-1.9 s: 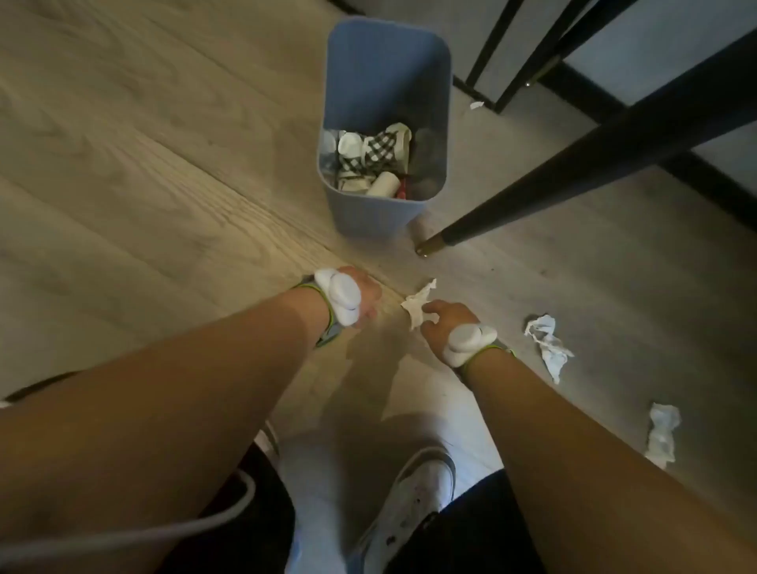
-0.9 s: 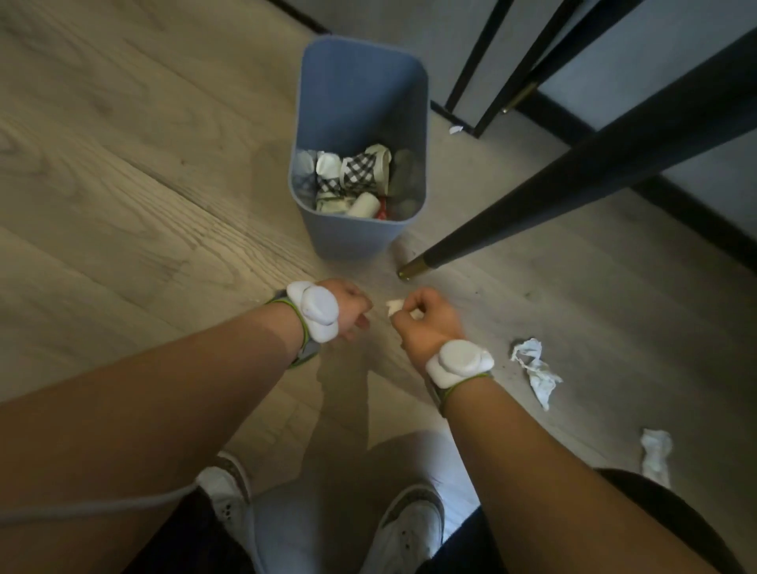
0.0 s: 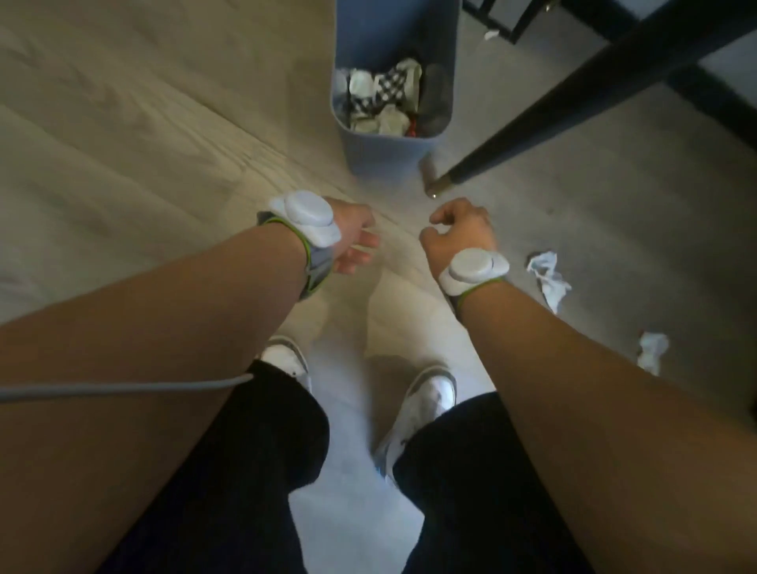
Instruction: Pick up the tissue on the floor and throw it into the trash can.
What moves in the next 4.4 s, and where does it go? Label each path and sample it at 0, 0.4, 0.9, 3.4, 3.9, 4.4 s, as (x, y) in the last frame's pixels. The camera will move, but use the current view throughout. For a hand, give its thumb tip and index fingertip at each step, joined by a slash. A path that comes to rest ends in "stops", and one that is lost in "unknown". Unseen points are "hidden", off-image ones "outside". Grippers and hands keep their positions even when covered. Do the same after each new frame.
long crumpled white tissue: hidden hidden outside (384, 94) (418, 89) hidden
left hand: (374, 223)/(382, 233) (410, 379)/(415, 396) (519, 558)/(505, 538) unknown
right hand: (429, 230)/(432, 220) (486, 401)/(490, 382) outside/(566, 531) (400, 145)/(402, 114) (445, 219)/(439, 193) (506, 390)/(501, 360)

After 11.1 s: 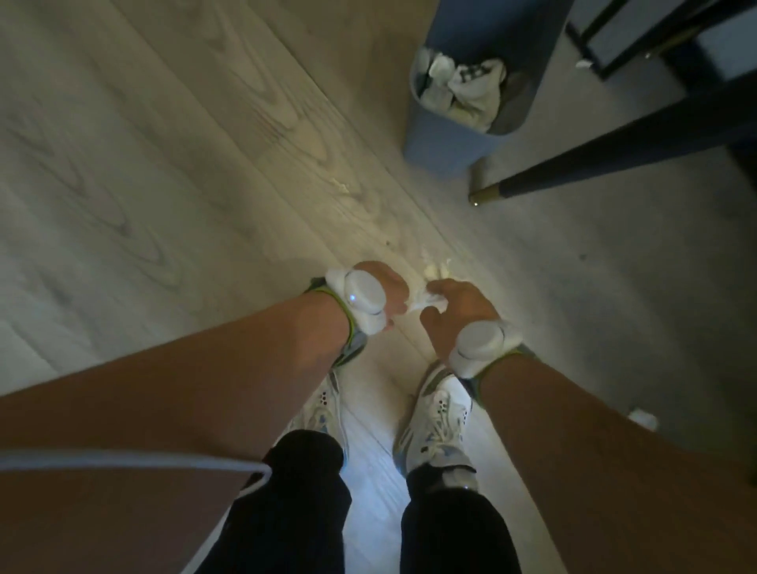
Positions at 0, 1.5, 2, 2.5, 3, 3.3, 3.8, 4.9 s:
long white tissue strip: (642, 419) (642, 419) (642, 419) (638, 433) (590, 446) (527, 420) (453, 358) (513, 87)
left hand: (393, 302)/(397, 292) (471, 373)/(483, 380) (555, 444)/(552, 441) (563, 456)/(556, 452) (548, 433)/(540, 424) (505, 423)/(514, 382) (448, 356)/(443, 342) (428, 211)/(449, 206)
right hand: (422, 301)/(427, 276) (524, 375)/(517, 358) (603, 440)/(598, 423) (613, 457)/(619, 442) (559, 457)/(565, 441) (520, 436)/(517, 416) (453, 356)/(451, 350) (511, 143)/(501, 129)

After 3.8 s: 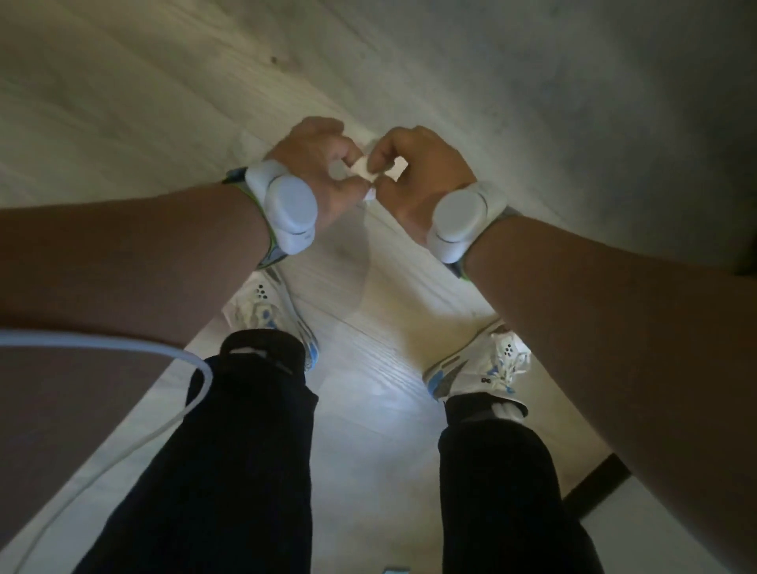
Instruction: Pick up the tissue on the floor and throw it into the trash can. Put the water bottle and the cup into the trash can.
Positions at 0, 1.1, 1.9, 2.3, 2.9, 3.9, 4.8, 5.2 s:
long white tissue strip: (368, 172) outside hidden hidden hidden hidden hidden hidden
left hand: (369, 179)/(361, 165) outside unknown
right hand: (375, 176)/(370, 168) outside unknown

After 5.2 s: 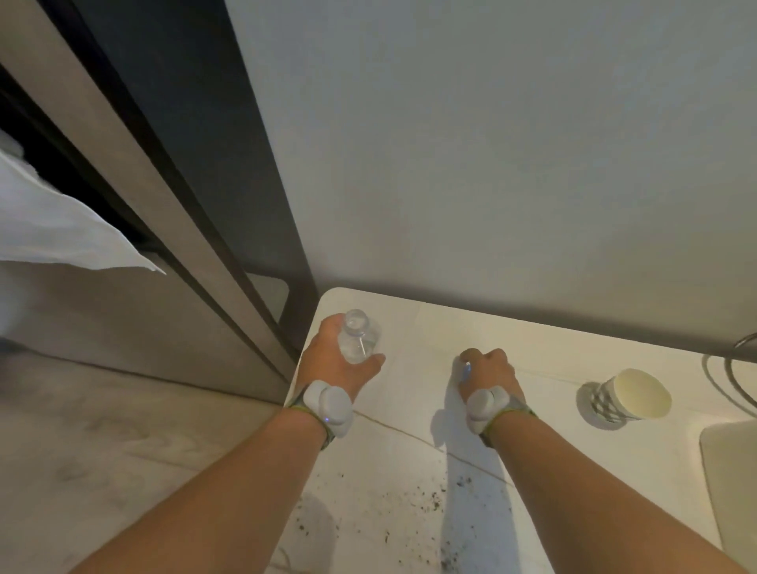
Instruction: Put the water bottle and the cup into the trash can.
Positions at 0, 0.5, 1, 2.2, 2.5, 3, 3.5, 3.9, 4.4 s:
clear plastic water bottle: (357, 340) (351, 371) (335, 444) outside outside outside outside outside outside
blue bottle cap: (466, 369) (424, 362) (341, 396) hidden hidden hidden outside outside hidden
left hand: (383, 353)/(359, 322) (365, 379)/(343, 339) (345, 484)/(336, 412) outside outside outside outside outside outside
right hand: (464, 380)/(465, 361) (422, 349)/(412, 363) (336, 412)/(332, 388) outside outside outside outside outside outside

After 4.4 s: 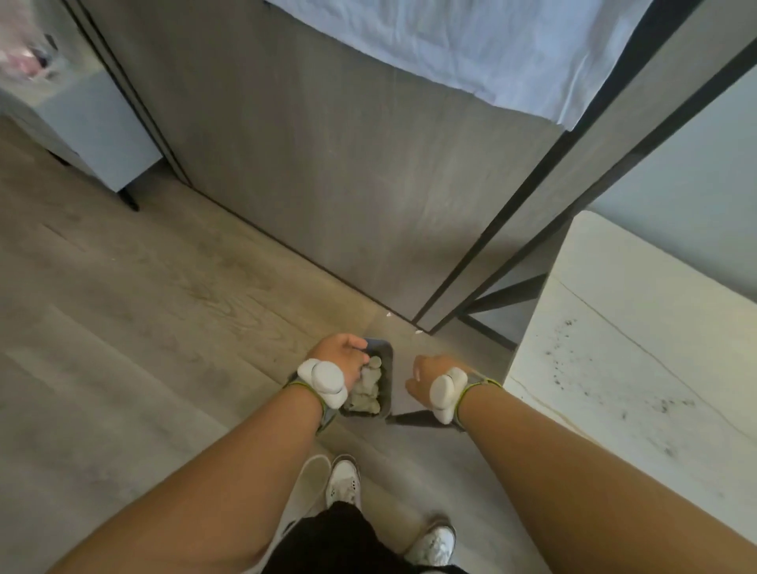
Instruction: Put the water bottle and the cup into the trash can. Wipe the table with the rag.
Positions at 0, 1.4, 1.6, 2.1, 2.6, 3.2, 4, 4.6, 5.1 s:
checkered paper cup: outside outside outside outside outside (639, 345) (391, 404) hidden hidden
left hand: (355, 350)/(369, 363) outside outside outside outside (672, 387)/(655, 335) (432, 349)/(399, 328) (600, 425)/(569, 398) outside
right hand: (412, 379)/(421, 376) outside outside outside outside (655, 368)/(634, 358) (467, 368)/(453, 347) (608, 454)/(588, 432) outside

